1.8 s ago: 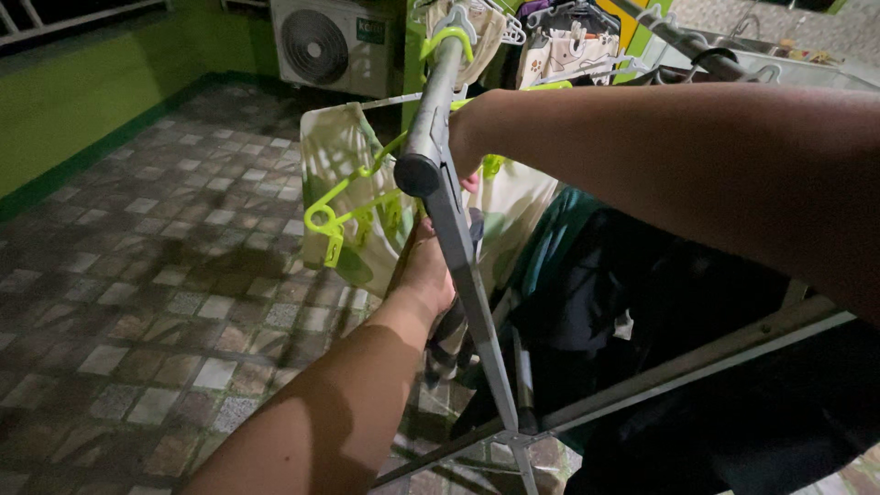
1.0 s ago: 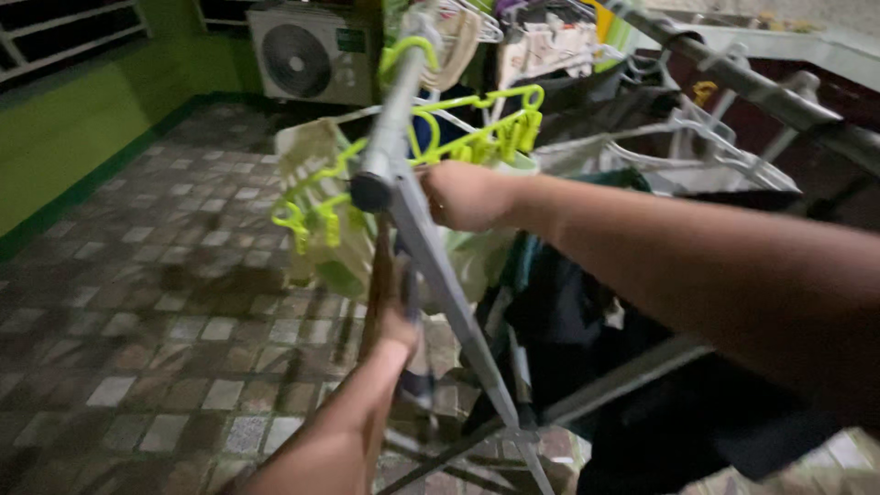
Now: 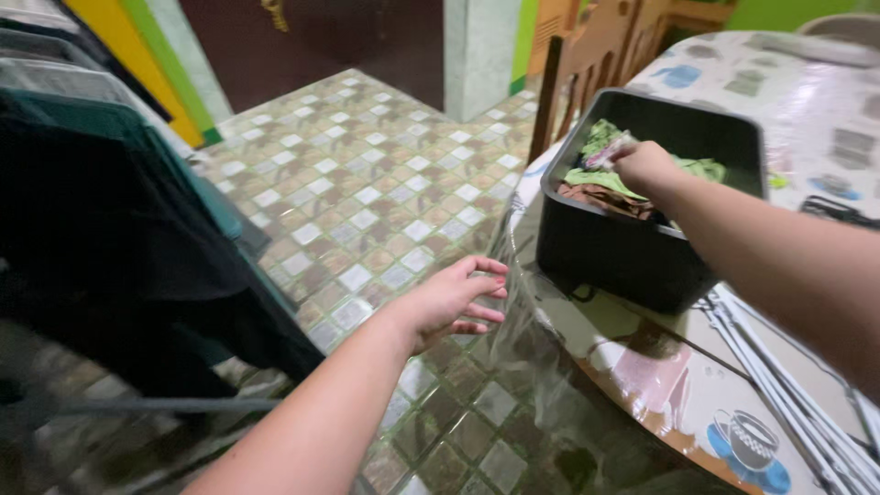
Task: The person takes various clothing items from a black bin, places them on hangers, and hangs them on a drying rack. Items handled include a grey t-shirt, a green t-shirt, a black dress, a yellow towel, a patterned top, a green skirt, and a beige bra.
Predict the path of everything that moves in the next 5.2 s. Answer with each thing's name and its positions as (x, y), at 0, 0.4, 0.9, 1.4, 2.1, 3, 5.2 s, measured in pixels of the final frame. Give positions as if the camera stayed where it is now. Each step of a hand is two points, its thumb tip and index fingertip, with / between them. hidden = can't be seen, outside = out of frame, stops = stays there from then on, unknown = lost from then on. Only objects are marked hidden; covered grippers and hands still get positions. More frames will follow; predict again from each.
floral underwear: (609, 151) (619, 153) (534, 115) (405, 285) hidden outside outside
left hand: (500, 277)/(502, 269) (441, 278)/(448, 275) (503, 148)/(476, 95) (374, 253)/(348, 221) outside outside outside
right hand: (617, 165)/(611, 160) (597, 175)/(600, 173) (549, 61)/(545, 50) (375, 167)/(373, 154) (128, 457)/(134, 453) (335, 430)/(343, 430) (373, 250)/(370, 256)

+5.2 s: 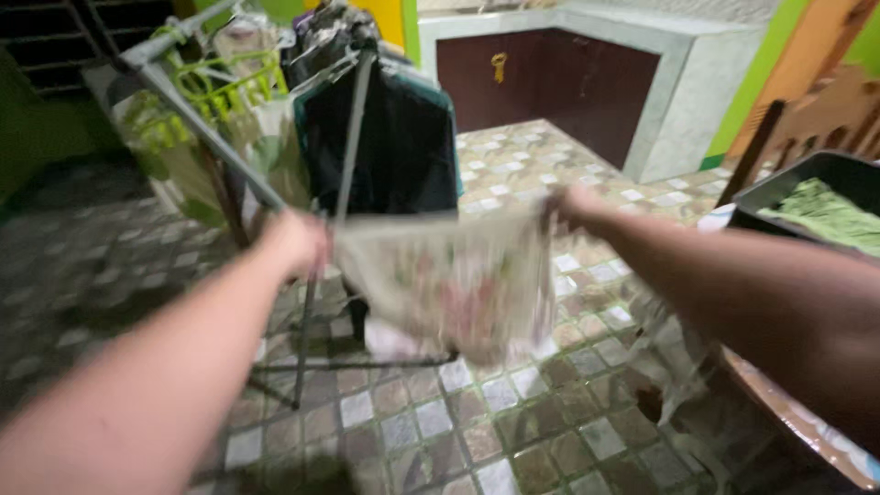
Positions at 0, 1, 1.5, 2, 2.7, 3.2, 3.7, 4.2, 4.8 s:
lime green clip hanger: (206, 99) (206, 99) (206, 99) (217, 110) (210, 127) (199, 123) (217, 89) stops
floral underwear: (447, 286) (382, 208) (168, 207) (121, 151) (185, 153) (185, 160) (233, 152) hidden hidden
green dotted shorts: (829, 213) (829, 213) (829, 213) (829, 213) (829, 213) (829, 213) (829, 213) (829, 213) (844, 128)
left hand: (323, 233)/(322, 245) (199, 213)/(202, 214) (78, 151)/(73, 149) (191, 170)/(195, 166) (240, 160)/(237, 159) (220, 166)/(234, 168) (351, 335)/(354, 342) (561, 175)/(567, 174) (728, 145)/(743, 144)
right hand: (554, 213)/(549, 218) (445, 236)/(451, 245) (284, 192)/(288, 191) (227, 129)/(234, 116) (227, 131)/(229, 123) (223, 133)/(221, 124) (322, 89)/(298, 66) (776, 142)/(781, 143) outside

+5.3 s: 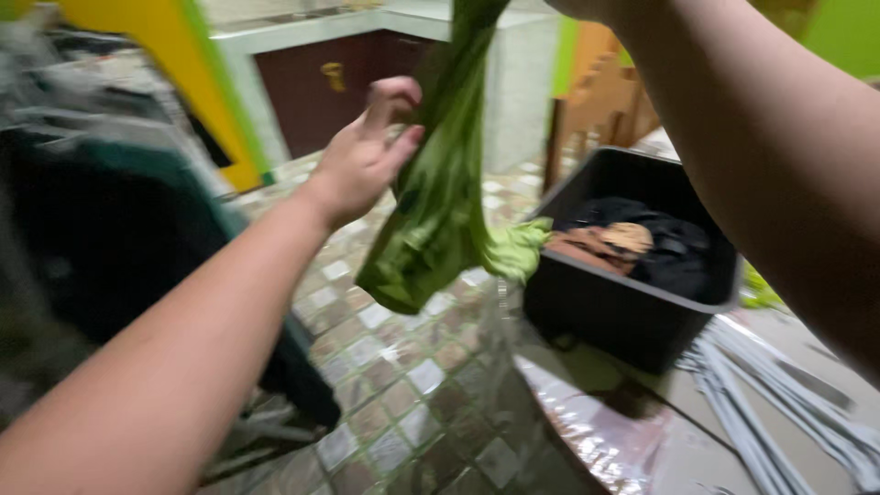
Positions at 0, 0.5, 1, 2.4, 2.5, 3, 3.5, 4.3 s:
green dotted shorts: (440, 193) (266, 339) (221, 417) outside outside outside outside outside
white plastic hanger: hidden hidden hidden hidden hidden (802, 467) outside (337, 448)
left hand: (403, 135)/(404, 100) (87, 335)/(97, 327) outside outside outside outside outside outside/(43, 480)
right hand: (511, 0)/(508, 10) (378, 198)/(367, 193) (380, 277)/(330, 234) (653, 454)/(643, 447) (727, 428)/(743, 433) (827, 493)/outside outside (474, 471)/(458, 451)

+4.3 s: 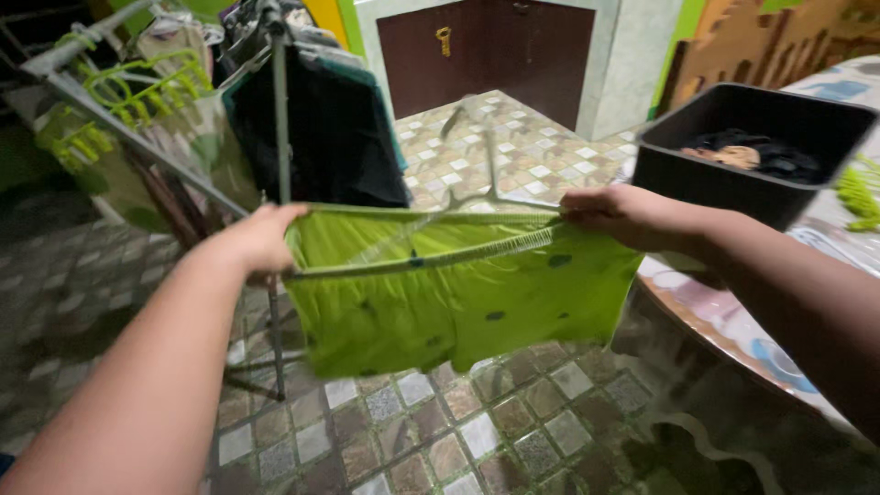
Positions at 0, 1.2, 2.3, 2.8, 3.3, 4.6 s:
green dotted shorts: (461, 289) (288, 264) outside (34, 185) (86, 163) (143, 151)
white plastic hanger: (481, 206) (198, 205) outside (55, 103) (128, 85) (194, 90)
left hand: (298, 261)/(316, 208) (224, 192)/(205, 205) outside (30, 101)/(44, 98) (110, 86)/(119, 83) (155, 73)/(163, 81)
right hand: (572, 222)/(560, 218) (267, 213)/(256, 210) (161, 71)/(156, 66) (154, 58)/(159, 67) (145, 33)/(152, 36) (228, 42)/(228, 44)

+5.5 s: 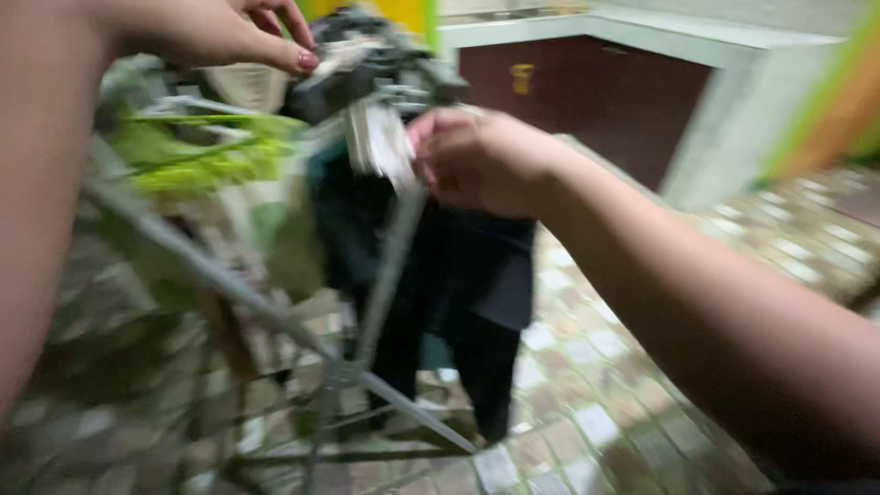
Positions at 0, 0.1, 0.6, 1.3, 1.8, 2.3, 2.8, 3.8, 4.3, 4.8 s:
beige foot sock: hidden hidden hidden hidden hidden hidden hidden hidden (757, 347) (424, 444)
small white plastic piece: (381, 140) (492, 216) outside hidden hidden hidden hidden hidden hidden hidden
left hand: (312, 70)/(310, 60) (439, 100)/(440, 99) outside outside (878, 330)/outside outside outside outside (800, 284)/(765, 261) (394, 395)/(382, 397)
right hand: (428, 154)/(423, 146) (536, 225)/(532, 220) outside outside outside outside outside outside (823, 343)/(781, 307) (424, 399)/(428, 405)

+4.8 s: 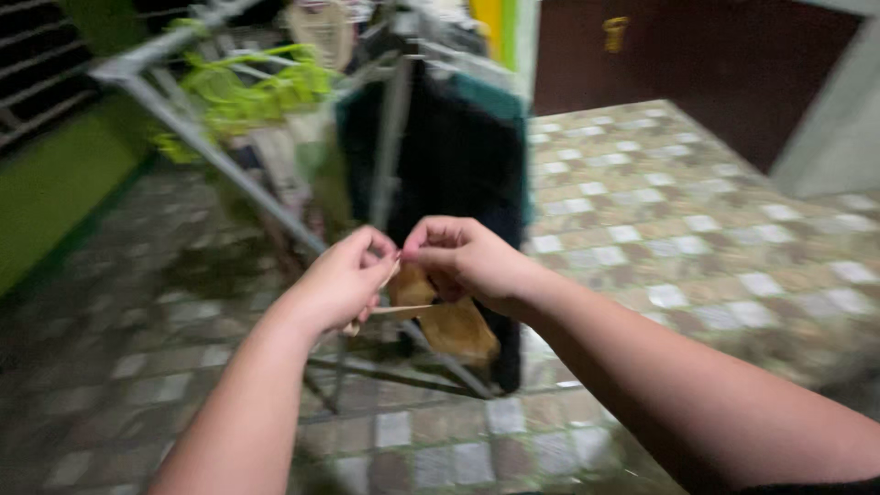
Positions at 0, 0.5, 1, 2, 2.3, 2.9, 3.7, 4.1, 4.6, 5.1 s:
lime green clip hanger: (247, 94) (247, 94) (247, 94) (249, 110) (252, 110) (271, 111) (260, 111) (243, 121) (240, 127) (234, 131)
beige foot sock: (451, 327) (226, 263) (223, 200) (223, 106) (240, 107) (224, 110) (224, 110) (224, 110) (224, 110) hidden
beige foot sock: (408, 289) (197, 282) (235, 232) (345, 169) (352, 193) (341, 188) (326, 182) (344, 181) (352, 186) (362, 175)
left hand: (396, 254)/(390, 257) (198, 214)/(208, 225) (238, 187)/(245, 186) (341, 133)/(347, 135) (344, 155)/(355, 154) (315, 195)/(325, 193) (327, 160)/(337, 161) (331, 148)/(338, 145) (353, 160)/(357, 159) (341, 149)/(356, 143)
right hand: (409, 251)/(412, 258) (274, 174)/(267, 171) (353, 77)/(367, 67) (347, 109)/(349, 102) (345, 116)/(353, 114) (295, 193)/(289, 186) (323, 123)/(322, 91) (330, 122)/(333, 112) (326, 115)/(339, 115) (324, 113)/(335, 115)

